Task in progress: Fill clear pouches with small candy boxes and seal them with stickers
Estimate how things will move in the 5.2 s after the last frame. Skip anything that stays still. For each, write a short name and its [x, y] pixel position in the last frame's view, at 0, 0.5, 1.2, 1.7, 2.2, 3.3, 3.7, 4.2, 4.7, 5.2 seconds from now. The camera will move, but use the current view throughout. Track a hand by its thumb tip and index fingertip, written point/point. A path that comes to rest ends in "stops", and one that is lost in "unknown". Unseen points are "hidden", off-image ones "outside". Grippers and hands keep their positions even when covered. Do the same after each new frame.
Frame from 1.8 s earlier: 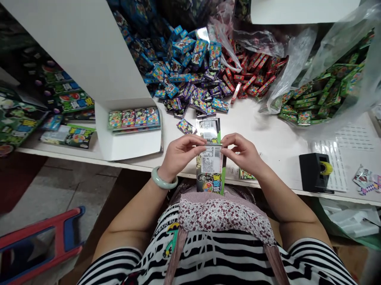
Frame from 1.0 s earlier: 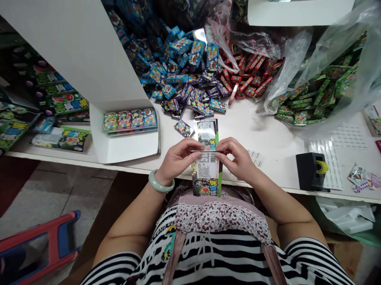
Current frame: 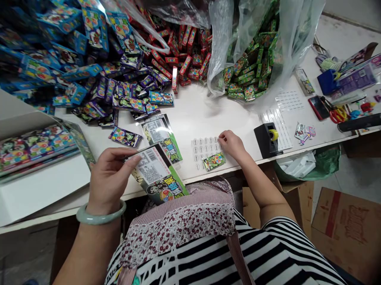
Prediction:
clear pouch with printed card: [158, 174] [156, 175] [155, 180] [153, 181] [154, 178] [137, 148] [146, 155] [147, 155] [153, 156] [142, 155]
small green candy box: hidden hidden hidden hidden hidden [232, 107] [218, 118] [185, 130] [173, 148] hidden
left hand: [140, 158]/[132, 153] [139, 156]/[130, 153] [143, 157]/[141, 158] [137, 159]/[136, 159] [142, 161]/[141, 154] [112, 157]/[98, 155] [140, 167]/[124, 151] [158, 164]/[144, 136] [159, 169]/[146, 141] [153, 167]/[135, 139]
right hand: [220, 140]/[219, 138] [217, 137]/[216, 138] [150, 152]/[154, 152] [142, 153]/[144, 152] [155, 141]/[154, 139] [226, 114]/[228, 107] [221, 126]/[217, 109] [189, 143]/[177, 117] [177, 162]/[159, 133] [170, 92]/[175, 84]

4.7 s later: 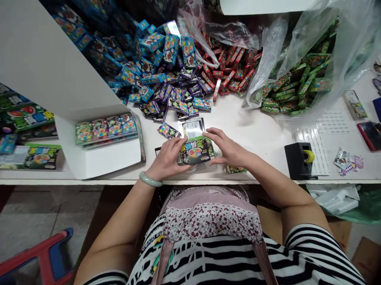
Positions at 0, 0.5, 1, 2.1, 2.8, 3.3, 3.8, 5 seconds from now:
clear pouch with printed card: [189, 152] [182, 149] [175, 149] [183, 148] [185, 153] [177, 163] [170, 158] [180, 150]
small red candy box: [217, 90] [217, 91] [220, 109] [208, 143] [205, 147] hidden hidden hidden
small purple candy box: [168, 131] [168, 131] [168, 131] [168, 131] [168, 131] [168, 131] hidden [195, 145]
left hand: [191, 164]/[187, 138] [187, 161]/[180, 135] [181, 159]/[174, 134] [187, 162]/[181, 134] [189, 167]/[184, 140] [184, 175]/[175, 144] [176, 173]/[164, 143] [185, 162]/[177, 135]
right hand: [209, 161]/[202, 133] [212, 100]/[218, 93] [223, 111]/[225, 109] [208, 154]/[198, 135] [203, 163]/[193, 135] [186, 135]/[180, 131] unknown

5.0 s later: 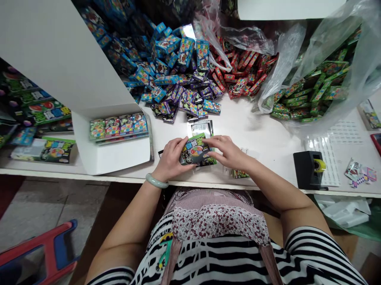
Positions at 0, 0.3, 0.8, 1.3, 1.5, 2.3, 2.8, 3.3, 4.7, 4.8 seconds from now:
clear pouch with printed card: [189, 151] [185, 151] [185, 148] [188, 150] [189, 150] [196, 149] [207, 168] [203, 178] [198, 180] [199, 179]
small blue candy box: [211, 106] [212, 107] [230, 118] [229, 125] [228, 127] [212, 141] [208, 144] [202, 156] stops
left hand: [193, 163]/[187, 136] [191, 162]/[184, 135] [190, 160]/[183, 134] [194, 162]/[187, 136] [194, 162]/[188, 136] [199, 163]/[191, 137] [201, 163]/[190, 140] [193, 160]/[191, 156] [192, 166]/[193, 162] [195, 166]/[194, 158]
right hand: [211, 145]/[204, 135] [215, 107]/[216, 101] [230, 121]/[232, 118] [232, 137]/[225, 120] [227, 139]/[222, 121] [213, 159]/[211, 138] [216, 150]/[222, 132] [215, 156]/[211, 155] [209, 163]/[207, 162] [208, 161]/[207, 161]

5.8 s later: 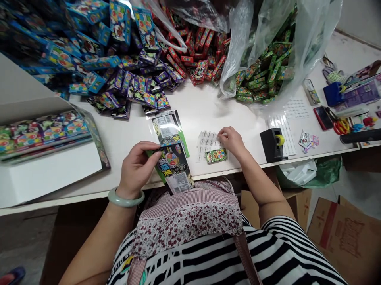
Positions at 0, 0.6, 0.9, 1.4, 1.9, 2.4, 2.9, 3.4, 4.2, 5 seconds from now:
clear pouch with printed card: [175, 166] [174, 169] [174, 169] [176, 167] [25, 129] [30, 134] [27, 131] stops
clear pouch with printed card: [170, 132] [170, 132] [170, 132] [170, 132] [170, 132] [170, 132] [171, 147] [151, 145] [139, 142] [166, 167]
sticker sheet: [209, 144] [178, 164] stops
left hand: [159, 153]/[158, 149] [163, 151]/[163, 149] [162, 149]/[163, 149] [166, 151]/[155, 144] [6, 165]/outside [77, 147]/[54, 123] [174, 157]/[159, 139] [144, 142]/[149, 135] [139, 139]/[143, 133] [162, 152]/[156, 133]
right hand: [220, 136]/[220, 136] [165, 144]/[169, 146] [166, 143]/[170, 146] [165, 145]/[168, 144] [171, 134]/[175, 132] [179, 135]/[177, 134] [172, 138]/[169, 124] [170, 136]/[173, 136] [160, 137]/[169, 136] [185, 148]/[187, 130]

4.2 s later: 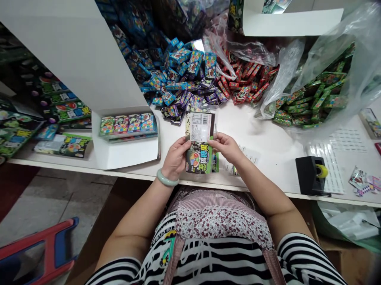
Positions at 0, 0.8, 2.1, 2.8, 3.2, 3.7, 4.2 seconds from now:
clear pouch with printed card: [199, 143] [211, 167] [202, 177] [214, 171] [212, 170] [213, 170] [209, 170]
sticker sheet: [249, 158] [249, 158] [249, 158] [238, 157] [237, 150] [238, 148] hidden
left hand: [193, 141]/[194, 137] [205, 155]/[203, 139] [200, 162]/[200, 161] [202, 153]/[200, 152] [202, 153]/[200, 151] [200, 152]/[199, 151] [205, 151]/[204, 151]
right hand: [207, 142]/[211, 143] [223, 155]/[226, 141] [213, 162]/[215, 163] [245, 147]/[243, 148] [249, 146]/[248, 147] [249, 141]/[247, 142] [208, 148]/[212, 149]

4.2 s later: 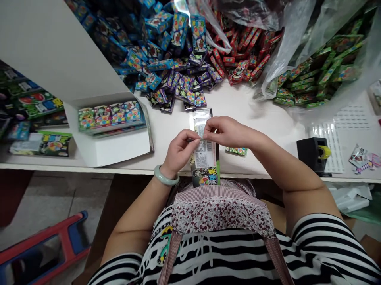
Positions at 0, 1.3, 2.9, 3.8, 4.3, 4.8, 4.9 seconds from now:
clear pouch with printed card: [205, 162] hidden hidden [195, 143] stops
plastic bag of green candy boxes: [321, 63] [362, 38] hidden [336, 49] [335, 46] [321, 57] [321, 57]
right hand: [203, 136]/[207, 138] [348, 84]/[363, 83] unknown

